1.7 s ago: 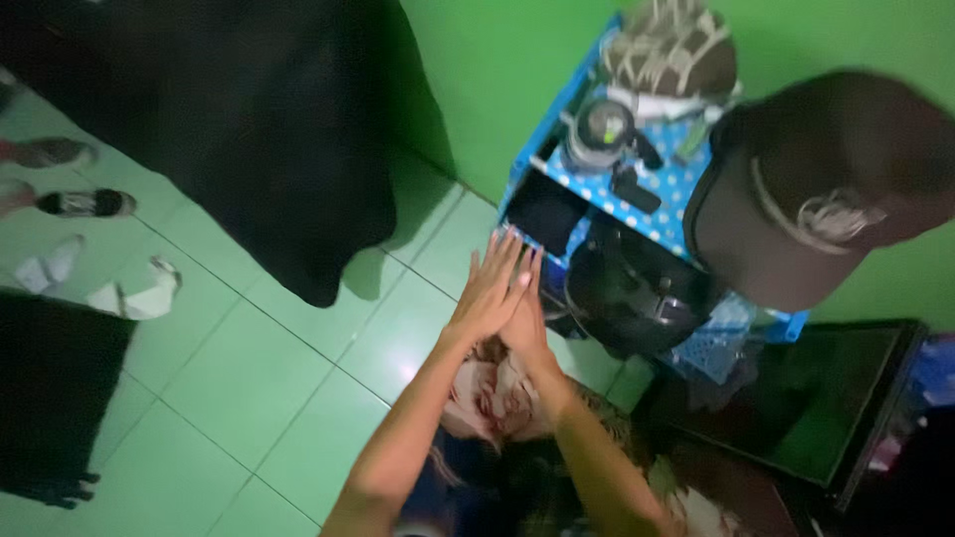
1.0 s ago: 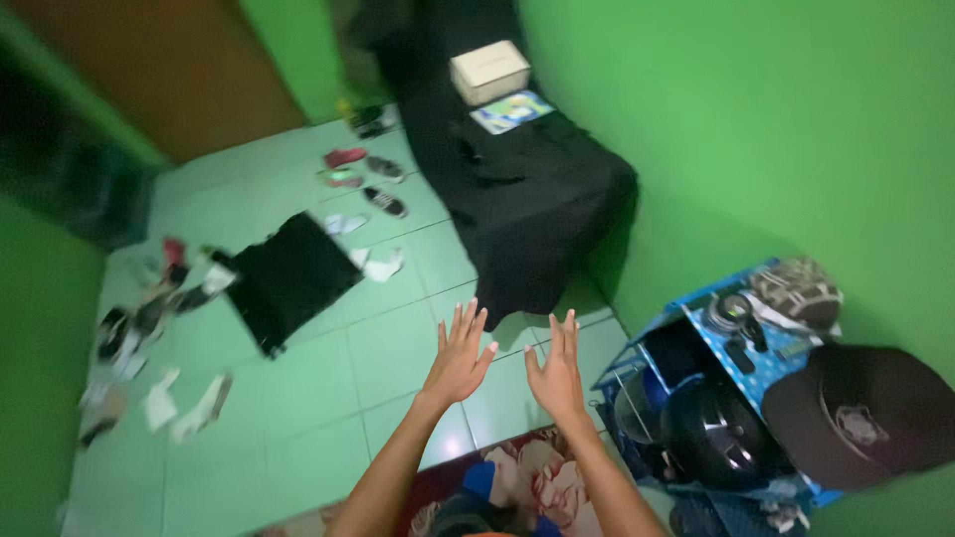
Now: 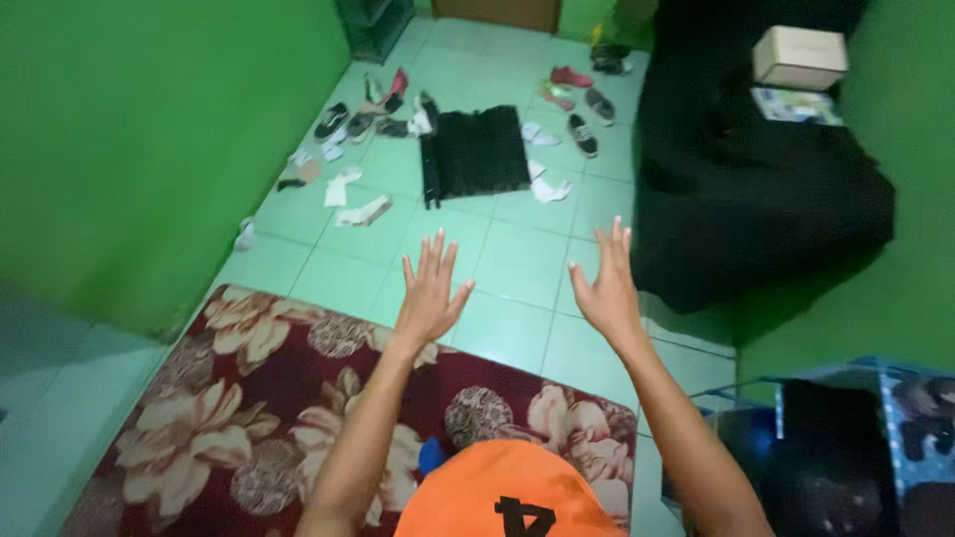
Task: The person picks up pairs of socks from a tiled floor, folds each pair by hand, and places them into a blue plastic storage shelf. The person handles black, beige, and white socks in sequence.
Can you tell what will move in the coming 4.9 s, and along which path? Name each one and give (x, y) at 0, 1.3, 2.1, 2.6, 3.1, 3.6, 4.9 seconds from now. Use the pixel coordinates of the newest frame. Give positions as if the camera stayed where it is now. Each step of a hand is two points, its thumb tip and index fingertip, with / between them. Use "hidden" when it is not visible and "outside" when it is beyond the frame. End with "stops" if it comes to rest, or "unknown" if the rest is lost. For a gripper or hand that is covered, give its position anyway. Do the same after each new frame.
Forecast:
left hand: (471, 286)/(452, 245) (220, 254)/(174, 227) (383, 168)/(352, 128) (357, 159)/(325, 120) (273, 158)/(247, 125) (207, 120)/(183, 88) outside
right hand: (574, 270)/(599, 234) (339, 198)/(345, 148) (472, 145)/(491, 95) (428, 138)/(443, 90) (305, 140)/(325, 96) (243, 116)/(271, 77) outside

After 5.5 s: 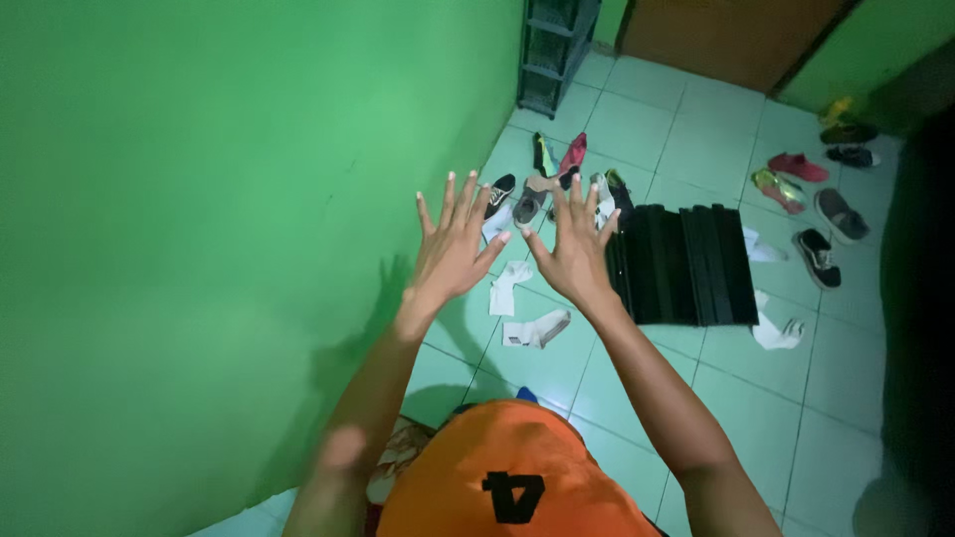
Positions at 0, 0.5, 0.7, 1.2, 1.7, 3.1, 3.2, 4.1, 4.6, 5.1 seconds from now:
beige sock with black sole: (461, 272) (461, 272) (461, 272) (461, 272) (461, 272) (461, 272) (461, 272) (461, 272) (450, 276) (465, 235)
left hand: (507, 236)/(484, 188) (472, 212)/(451, 167) (428, 202)/(412, 155) (398, 214)/(391, 164) (407, 235)/(401, 189) (435, 256)/(429, 233) (439, 257)/(435, 234) (423, 295)/(420, 281) (424, 290)/(422, 281) (441, 222)/(441, 215)
right hand: (525, 235)/(558, 187) (506, 214)/(541, 170) (481, 212)/(518, 174) (450, 219)/(489, 189) (459, 246)/(493, 218) (496, 271)/(514, 258) (494, 269)/(510, 256) (484, 277)/(499, 260) (481, 277)/(494, 260) (470, 272)/(487, 257)

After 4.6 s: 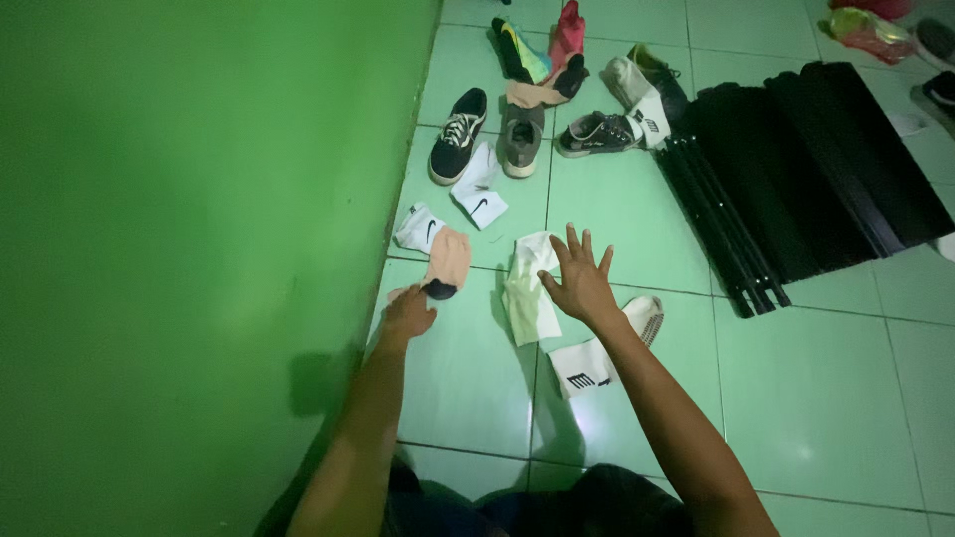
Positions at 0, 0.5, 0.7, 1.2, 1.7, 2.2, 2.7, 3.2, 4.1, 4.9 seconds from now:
beige sock with black sole: (446, 261) (466, 197) (468, 202) (533, 229) (738, 158) (741, 123) (954, 161) outside outside outside
left hand: (431, 311)/(422, 296) (454, 196)/(448, 179) (459, 185)/(456, 165) (592, 200)/(589, 168) unknown
right hand: (542, 276)/(555, 237) (533, 279)/(553, 239) (523, 267)/(558, 227) (619, 298)/(625, 247) unknown

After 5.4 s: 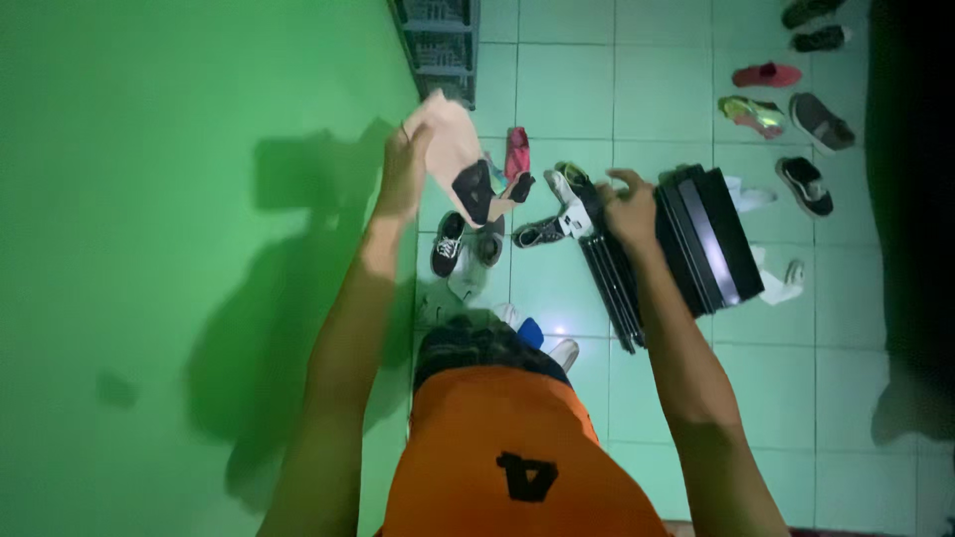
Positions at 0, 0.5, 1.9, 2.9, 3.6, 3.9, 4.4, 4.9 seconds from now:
beige sock with black sole: (460, 161) (454, 141) (443, 162) (530, 140) (694, 227) (702, 245) (701, 248) (703, 296)
beige sock with black sole: (507, 200) (507, 200) (505, 176) (623, 165) (654, 218) (649, 230) (641, 226) (652, 251)
left hand: (429, 124)/(436, 100) (447, 140)/(450, 131) (432, 152)/(438, 146) (506, 90)/(530, 84) (700, 227)/(731, 218) (700, 243)/(724, 255) (676, 247)/(714, 247) (707, 282)/(763, 284)
right hand: (603, 183)/(608, 172) (552, 204)/(558, 195) (486, 181)/(482, 168) (656, 174)/(653, 164) (702, 313)/(721, 285) (743, 307)/(799, 276) (724, 305)/(758, 309) (767, 322)/(797, 309)

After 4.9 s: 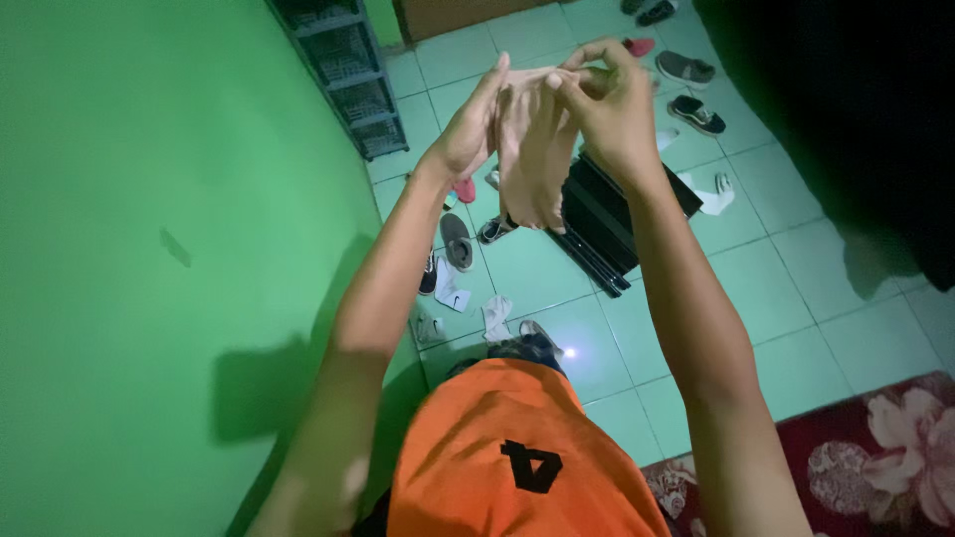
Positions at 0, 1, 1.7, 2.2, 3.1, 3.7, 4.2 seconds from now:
beige sock with black sole: (515, 90) (684, 113) (911, 260) outside outside outside outside
beige sock with black sole: (536, 155) (668, 193) (892, 294) outside outside outside outside
left hand: (499, 64)/(553, 71) (669, 71)/(715, 97) outside outside outside outside outside
right hand: (551, 77)/(567, 65) (721, 135)/(727, 126) outside outside outside outside outside

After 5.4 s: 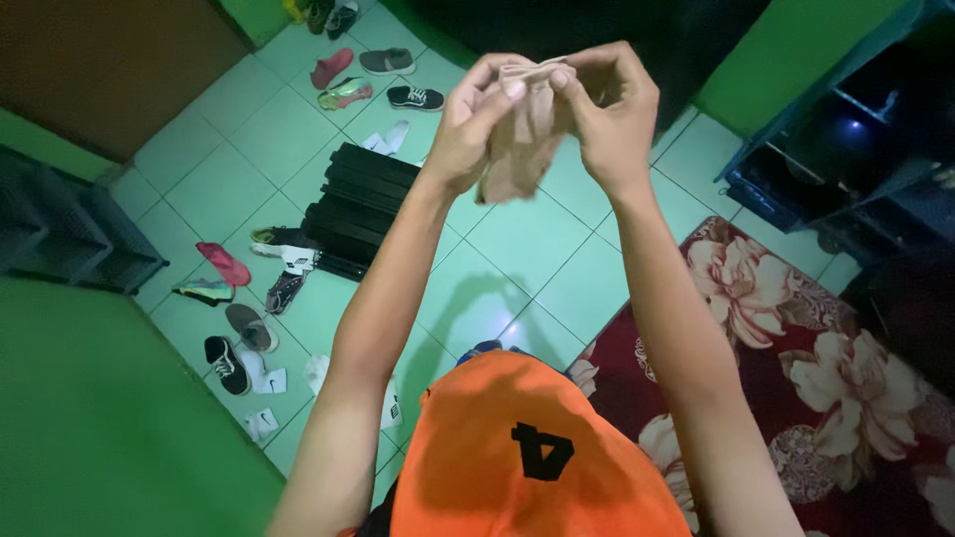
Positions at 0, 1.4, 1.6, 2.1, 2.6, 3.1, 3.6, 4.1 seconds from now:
beige sock with black sole: (519, 119) (511, 82) (497, 112) (512, 129) (518, 124) (513, 124) stops
left hand: (514, 86)/(528, 70) (485, 61)/(510, 53) (488, 65)/(516, 50) (496, 58)/(526, 45) (512, 90)/(509, 57) (526, 85)/(516, 68) (525, 81)/(522, 70) (509, 52)/(521, 53)
right hand: (555, 72)/(570, 63) (543, 98)/(561, 89) (542, 86)/(561, 80) (558, 60)/(573, 58) (562, 58)/(576, 58) (557, 63)/(571, 65) (553, 63)/(565, 63) (553, 69)/(571, 78)

